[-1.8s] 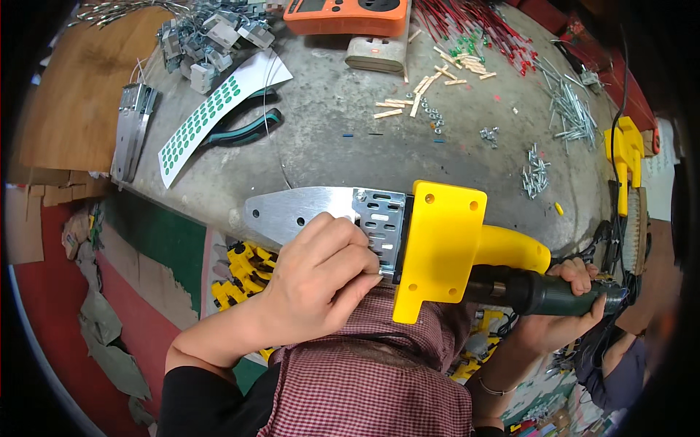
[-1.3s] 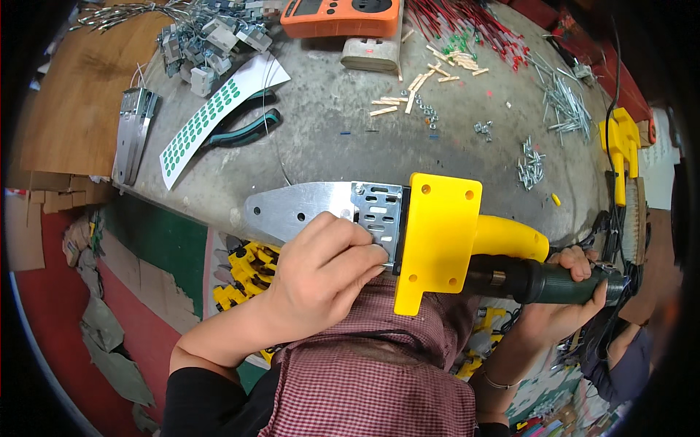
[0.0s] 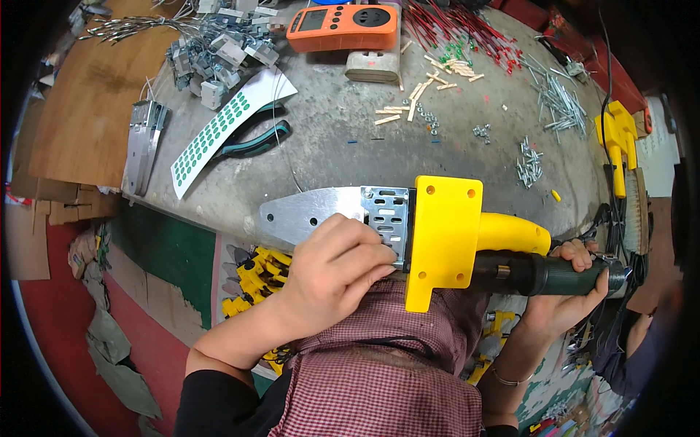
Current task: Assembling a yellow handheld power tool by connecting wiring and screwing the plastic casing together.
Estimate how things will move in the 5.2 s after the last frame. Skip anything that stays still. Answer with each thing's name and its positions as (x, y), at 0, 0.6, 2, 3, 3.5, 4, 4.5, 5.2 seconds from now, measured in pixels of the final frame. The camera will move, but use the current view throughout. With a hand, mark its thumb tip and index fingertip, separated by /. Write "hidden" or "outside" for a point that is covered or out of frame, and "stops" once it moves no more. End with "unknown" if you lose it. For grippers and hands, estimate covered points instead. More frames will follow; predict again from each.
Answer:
yellow pipe welding tool with metal plate and cord: (442, 235) (441, 236) (437, 232) (336, 157) stops
dark green electric screwdriver: (550, 275) (551, 278) (624, 238) hidden hidden (619, 232) stops
white sheet of green stickers: (224, 127) (224, 127) (224, 127) (224, 127) (254, 113) (226, 113) (254, 116) (217, 123)
left hand: (383, 270)/(385, 256) (388, 272)/(386, 260) (350, 259)/(362, 196) (232, 171)/(218, 156) (238, 144)/(220, 125) (197, 166)/(175, 157) (225, 157)/(220, 147) (215, 114)/(209, 84)
right hand: (604, 271)/(595, 250) (603, 275)/(593, 255) (614, 259)/(626, 250) (398, 11)/(389, 3) (387, 12)/(381, 3) (225, 83)/(256, 64) (284, 79)/(259, 38) (384, 120)/(382, 115)

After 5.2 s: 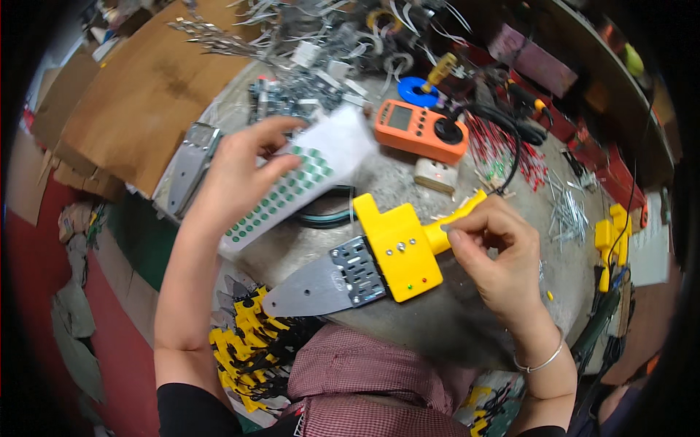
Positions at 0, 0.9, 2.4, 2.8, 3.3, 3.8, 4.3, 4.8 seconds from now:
yellow pipe welding tool with metal plate and cord: (399, 251) (399, 251) (399, 251) (397, 271) (396, 287) (395, 289) (384, 289) (397, 289)
round black dial knob: hidden hidden (356, 271) (327, 251) (313, 254) (333, 267) (312, 274) (359, 280)
left hand: (301, 175)/(303, 144) (275, 247)/(295, 230) (353, 283)/(356, 244) (318, 253)/(332, 229) (309, 236)/(329, 229) (354, 269)/(350, 252) (339, 300)/(356, 262) (369, 299)/(372, 274)
right hand: (454, 235)/(454, 232) (563, 194)/(560, 188) (476, 264)/(466, 240) (463, 236)/(450, 232) (445, 241)/(440, 231) (442, 242)/(439, 227) (433, 246)/(433, 223) (441, 245)/(439, 232)

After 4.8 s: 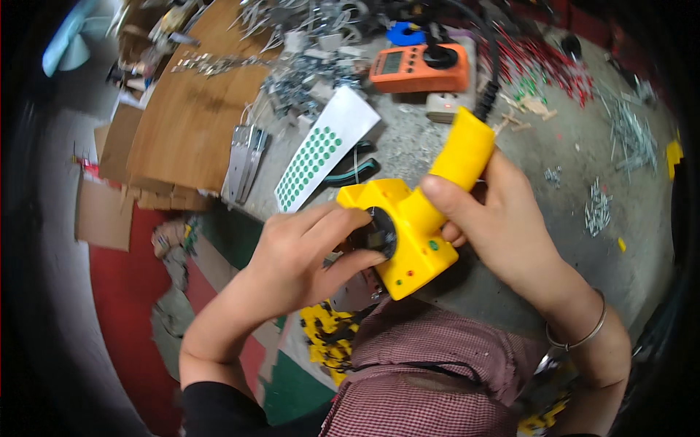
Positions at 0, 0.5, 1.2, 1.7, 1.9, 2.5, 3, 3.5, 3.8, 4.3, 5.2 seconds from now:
yellow pipe welding tool with metal plate and cord: (402, 238) (360, 254) (347, 248) (293, 247) (468, 184) (255, 326) (309, 264) (318, 258) (314, 257) (314, 257) hidden
round black dial knob: (378, 234) (307, 271) (283, 267) (457, 201) (481, 190) (248, 325) (296, 260) (310, 255) (309, 257) (309, 257) hidden
metal heating plate with white wires: (244, 162) (244, 162) (244, 162) (244, 162) (244, 162) (244, 162) (244, 162) (244, 162) (244, 162) (244, 162) (214, 134)
left hand: (370, 250)/(362, 222) (405, 257)/(377, 231) (390, 261)/(382, 225) (461, 234)/(451, 172) (523, 160)/(498, 106) (369, 309)/(368, 291) (361, 261)/(363, 253) (365, 266)/(366, 264) (370, 277)/(370, 272) (332, 295)/(334, 288) (240, 169)/(207, 149)
right hand: (424, 180)/(440, 168) (444, 174)/(457, 167) (461, 179)/(469, 161) (496, 76)/(488, 57) (482, 25)/(469, 12) (479, 260)/(466, 236) (421, 286)/(410, 282) (428, 290)/(430, 288) (429, 292)/(433, 290) (422, 289)/(419, 285) (619, 239)/(621, 242)

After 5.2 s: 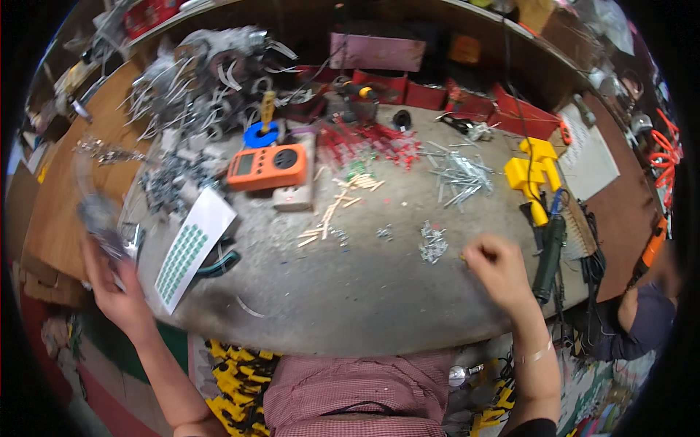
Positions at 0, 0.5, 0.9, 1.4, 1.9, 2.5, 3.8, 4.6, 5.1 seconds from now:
metal heating plate with white wires: (104, 227) (338, 332) (345, 318) (341, 317) (339, 322) (354, 324) stops
black rectangular plastic spacer: hidden (445, 123) (427, 243) (413, 311) (385, 323) (396, 319) stops
yellow casing half with dial hole: (523, 175) (523, 175) (523, 175) (523, 175) (523, 175) (556, 141) (616, 257) (313, 257) (304, 289)
yellow casing half with handle: hidden hidden hidden hidden hidden (548, 150) (514, 256) (505, 241) (505, 241)
left hand: (130, 265)/(99, 242) (378, 375)/(383, 301) (387, 360)/(391, 280) (386, 342)/(393, 271) (390, 353)/(395, 301) (399, 357)/(400, 288) (485, 276)/(504, 219) (323, 276)/(338, 244) (330, 322)/(321, 275)
right hand: (462, 257)/(466, 258) (455, 136)/(462, 134) (461, 236)/(460, 226) (424, 333)/(428, 324) (431, 318)/(429, 306) (545, 162)/(554, 164) (562, 308)/(600, 263) (489, 180)/(499, 173) (495, 179)/(504, 161)

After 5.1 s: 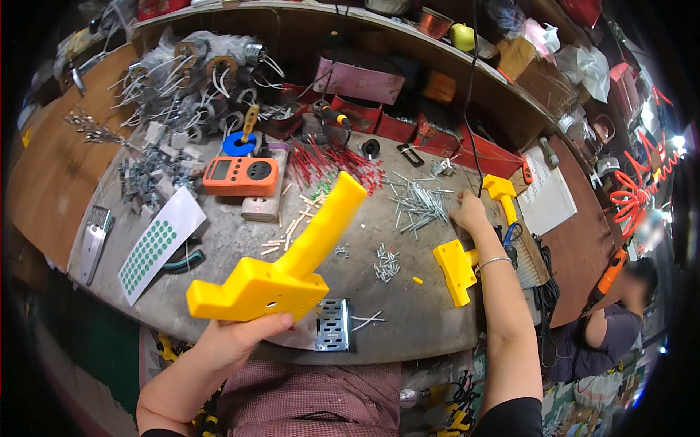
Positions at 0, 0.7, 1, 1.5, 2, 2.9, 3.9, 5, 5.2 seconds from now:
dark green electric screwdriver: (499, 288) (499, 288) (499, 288) (499, 288) (499, 288) (499, 288) (499, 288) (479, 287) (466, 293)
metal heating plate with white wires: (312, 328) (312, 328) (312, 328) (312, 328) (312, 328) (299, 326) (298, 324) (295, 329) (296, 330)
yellow casing half with dial hole: (268, 291) (286, 299) (292, 305) (311, 325) (334, 307) (383, 321) (375, 324) (366, 323) (366, 325)
long silver screw: hidden (355, 321) (380, 306) (364, 310) hidden hidden hidden hidden hidden
left hand: (291, 322)/(284, 280) (319, 325)/(304, 285) (317, 322)/(304, 283) (331, 313)/(328, 278) (348, 345)/(342, 296) (350, 361)/(355, 287) (356, 366)/(357, 286) (347, 364)/(346, 300) (347, 365)/(348, 301)
right hand: (451, 211)/(461, 196) (374, 293)/(372, 276) (412, 295)/(424, 253) (404, 281)/(433, 271) (415, 305)/(390, 281) (404, 335)/(401, 306) (394, 343)/(385, 309) (514, 266)/(492, 253) (497, 275)/(483, 267)

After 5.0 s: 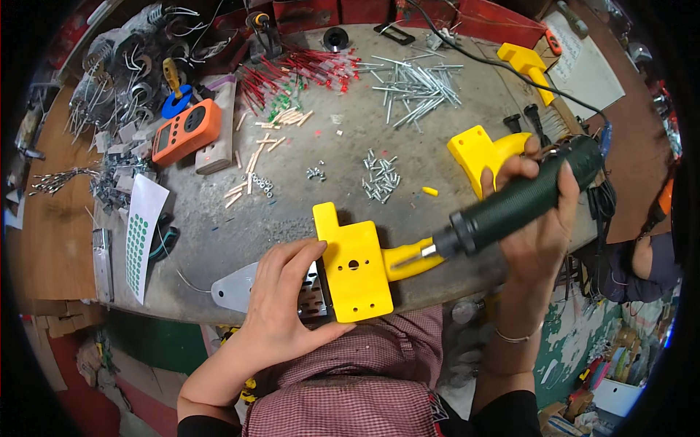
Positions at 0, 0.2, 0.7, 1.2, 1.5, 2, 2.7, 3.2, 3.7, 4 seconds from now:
dark green electric screwdriver: (516, 204) (500, 210) (485, 216) (488, 218) (489, 218) (491, 219) (493, 221) (496, 223) (529, 259) (510, 278)
metal heating plate with white wires: (273, 291) (275, 292) (277, 292) (277, 292) (277, 292) (275, 290) (277, 294) (277, 296) (288, 293) (288, 293)
yellow casing half with dial hole: (357, 271) (358, 273) (355, 276) (355, 276) (355, 276) (350, 276) (347, 276) (338, 273) (336, 280) (336, 280)
small steel nut: hidden hidden hidden (248, 249) (261, 252) (284, 257) (320, 263) (320, 263) hidden hidden
left hand: (346, 322)/(321, 245) (347, 323)/(324, 247) (305, 290)/(296, 216) (227, 251)/(230, 227) (249, 267)/(247, 260) (307, 269)/(298, 270) (313, 271)/(310, 260) (313, 272)/(312, 263) (253, 259)/(251, 250) (283, 307)/(279, 308)
right hand: (565, 170)/(531, 148) (541, 181)/(520, 167) (530, 185)/(507, 169) (537, 193)/(513, 174) (539, 193)/(519, 174) (544, 196)/(525, 179) (547, 190)/(529, 180) (551, 191)/(534, 182) (585, 245)/(573, 220) (573, 262)/(557, 240)

